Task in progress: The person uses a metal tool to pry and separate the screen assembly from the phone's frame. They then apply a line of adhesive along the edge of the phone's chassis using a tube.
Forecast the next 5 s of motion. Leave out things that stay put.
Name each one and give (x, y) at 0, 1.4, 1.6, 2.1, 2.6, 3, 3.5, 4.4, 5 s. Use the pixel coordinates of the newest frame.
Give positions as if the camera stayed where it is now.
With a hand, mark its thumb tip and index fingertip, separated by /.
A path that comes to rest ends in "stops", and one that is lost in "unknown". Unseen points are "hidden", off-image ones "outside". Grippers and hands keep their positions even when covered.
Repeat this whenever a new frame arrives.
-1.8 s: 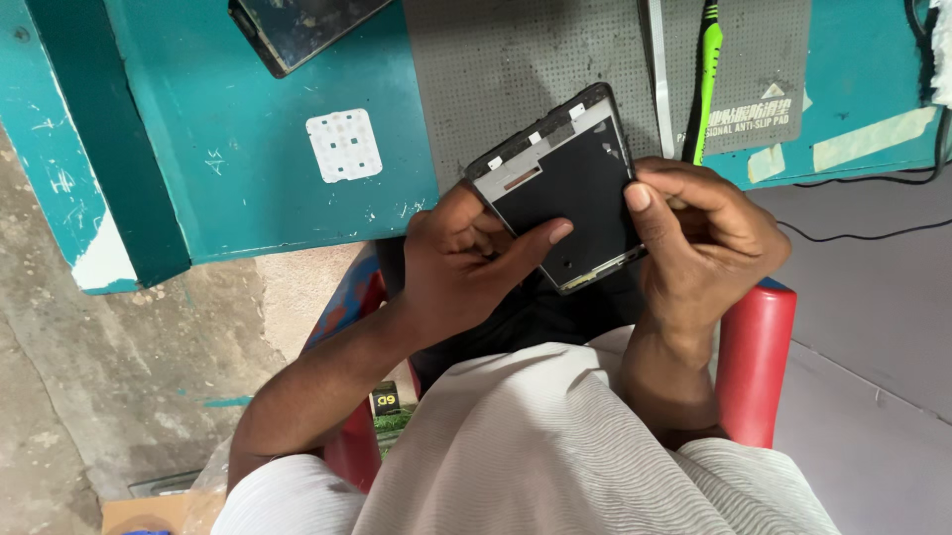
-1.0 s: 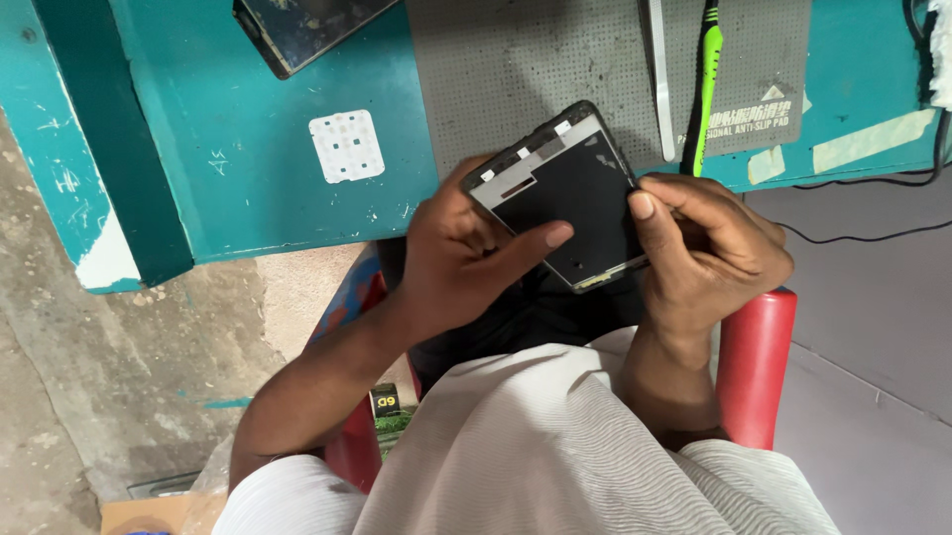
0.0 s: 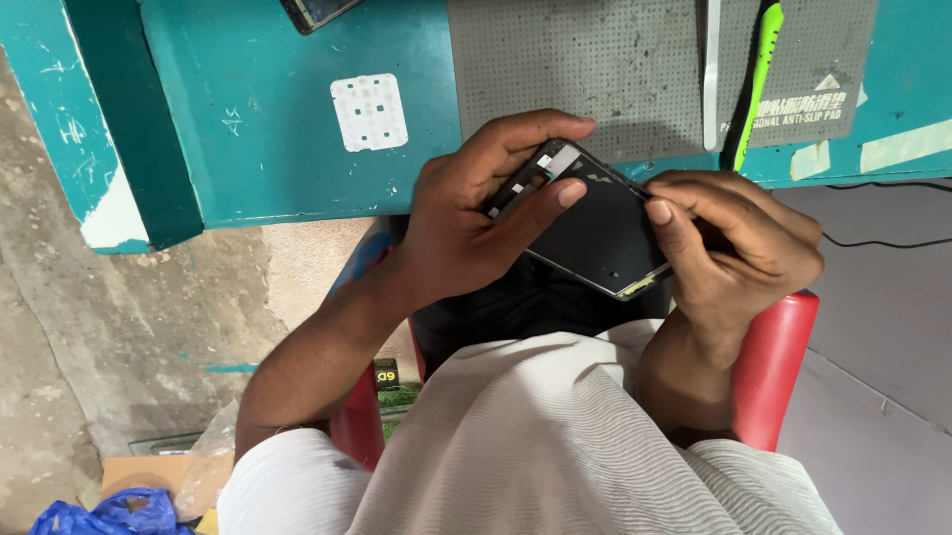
black phone screen and frame assembly: (589, 220) (588, 220) (589, 220) (585, 222) (581, 240) (582, 247) (581, 238) (572, 228) (577, 224)
left hand: (573, 191)/(569, 136) (572, 189)/(570, 135) (571, 190)/(570, 137) (576, 202)/(563, 154) (578, 234)/(548, 192) (579, 243)/(547, 204) (583, 224)/(555, 178) (582, 205)/(561, 167) (581, 197)/(562, 153)
right hand: (652, 195)/(668, 183) (658, 181)/(676, 175) (653, 179)/(668, 175) (641, 199)/(659, 191) (623, 232)/(656, 219) (624, 243)/(666, 225) (619, 235)/(657, 211) (624, 219)/(649, 210) (644, 204)/(661, 201)

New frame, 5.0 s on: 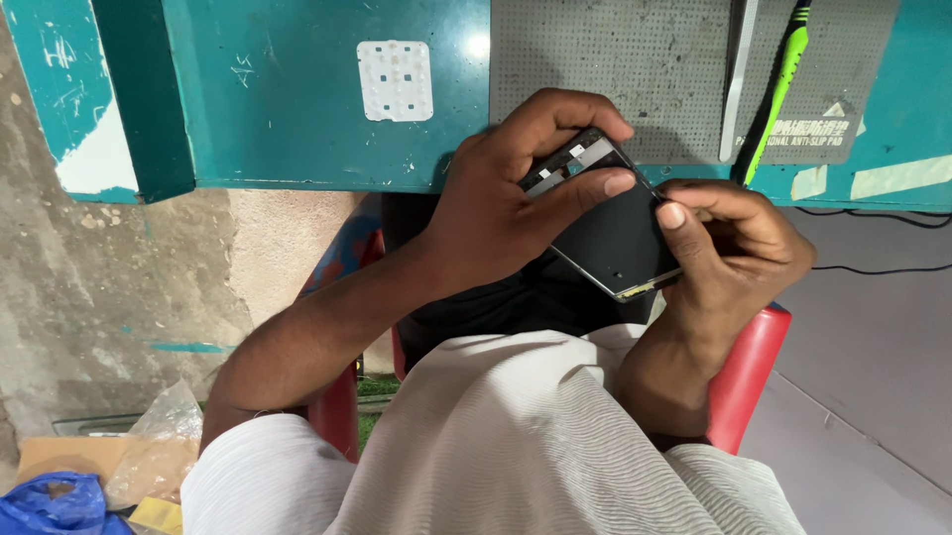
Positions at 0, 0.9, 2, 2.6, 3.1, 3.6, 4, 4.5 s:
left hand: (624, 183)/(608, 137) (613, 171)/(608, 132) (615, 172)/(612, 131) (618, 177)/(605, 133) (616, 179)/(607, 140) (613, 182)/(602, 149) (614, 184)/(606, 148) (606, 173)/(601, 140)
right hand: (665, 201)/(682, 200) (674, 191)/(687, 192) (674, 194)/(685, 195) (662, 201)/(676, 200) (663, 198)/(685, 193) (648, 178)/(670, 174) (623, 176)/(642, 172) (648, 199)/(658, 193)

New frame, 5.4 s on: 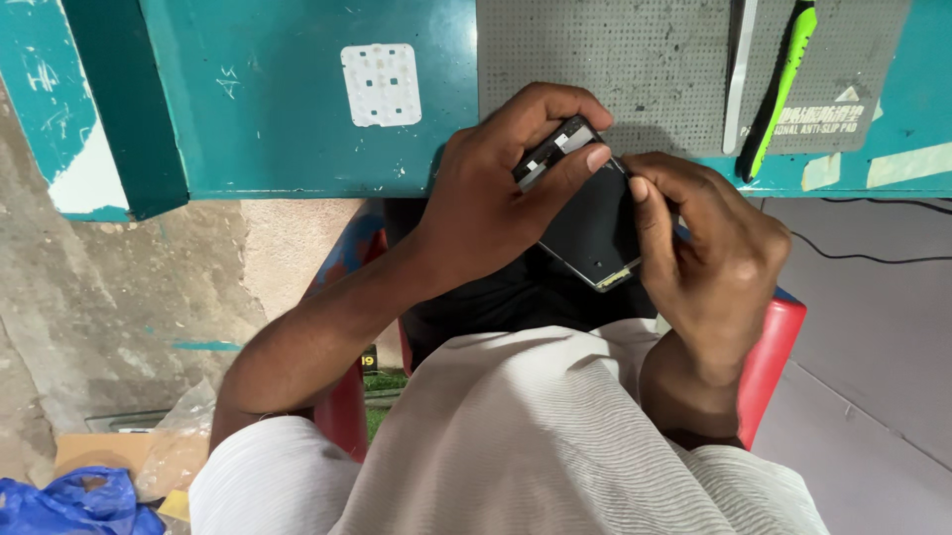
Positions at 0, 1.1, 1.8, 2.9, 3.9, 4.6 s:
right hand: (638, 169)/(642, 171) (632, 171)/(643, 167) (633, 171)/(638, 176) (632, 178)/(644, 169) (626, 187)/(639, 176) (624, 178)/(634, 165)

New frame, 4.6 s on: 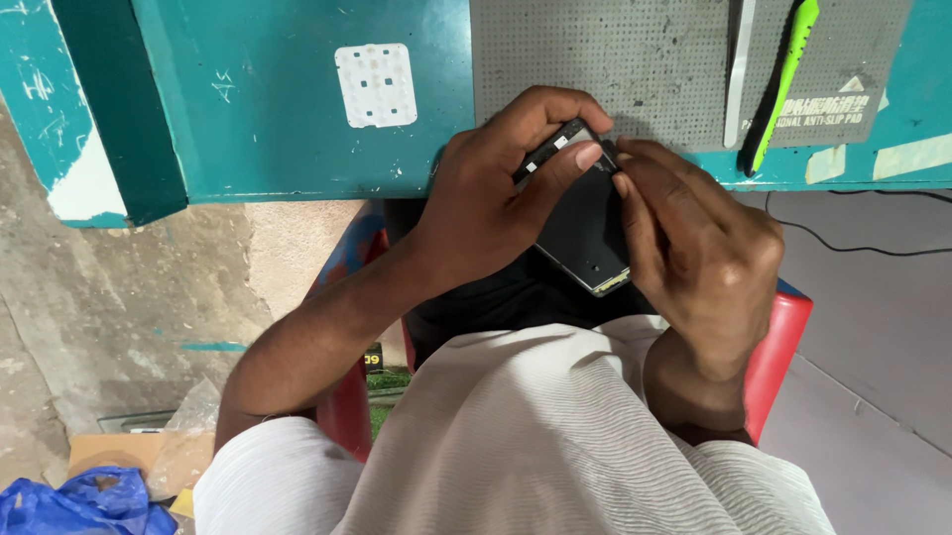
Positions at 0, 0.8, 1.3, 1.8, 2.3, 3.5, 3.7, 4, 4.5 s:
left hand: (592, 154)/(591, 130) (598, 160)/(596, 134) (590, 161)/(593, 127) (588, 153)/(585, 127) (586, 140)/(583, 116) (580, 138)/(579, 118) (577, 139)/(579, 117) (584, 135)/(582, 114) (587, 143)/(588, 112)
right hand: (621, 174)/(631, 160) (632, 186)/(650, 171) (619, 178)/(634, 166) (615, 173)/(627, 159) (629, 195)/(662, 145) (629, 194)/(646, 173) (625, 195)/(642, 174) (633, 194)/(658, 174) (621, 197)/(645, 168)

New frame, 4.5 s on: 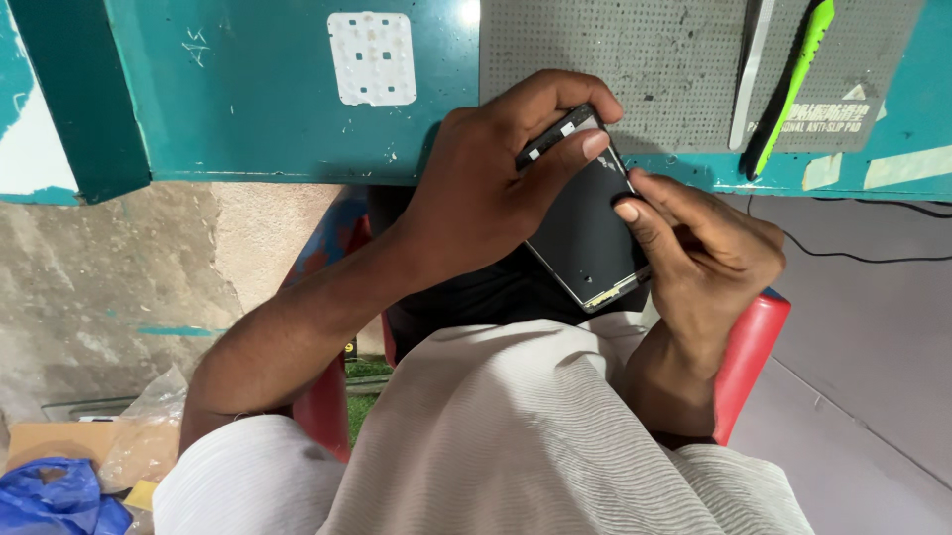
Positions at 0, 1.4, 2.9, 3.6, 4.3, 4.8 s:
right hand: (622, 197)/(649, 170) (624, 176)/(640, 165) (635, 181)/(650, 169) (640, 174)/(646, 178) (650, 170)/(654, 178) (645, 168)/(649, 176)

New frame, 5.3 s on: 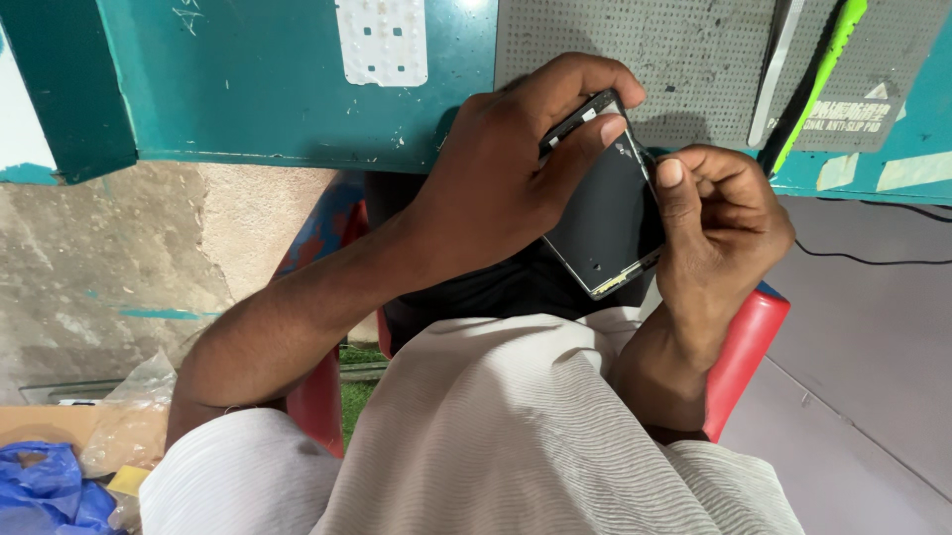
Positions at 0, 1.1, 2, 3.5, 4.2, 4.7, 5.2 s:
right hand: (668, 162)/(671, 170) (667, 165)/(668, 174) (660, 163)/(662, 173) (657, 170)/(667, 173) (656, 171)/(666, 171) (656, 172)/(666, 172) (648, 171)/(662, 174)

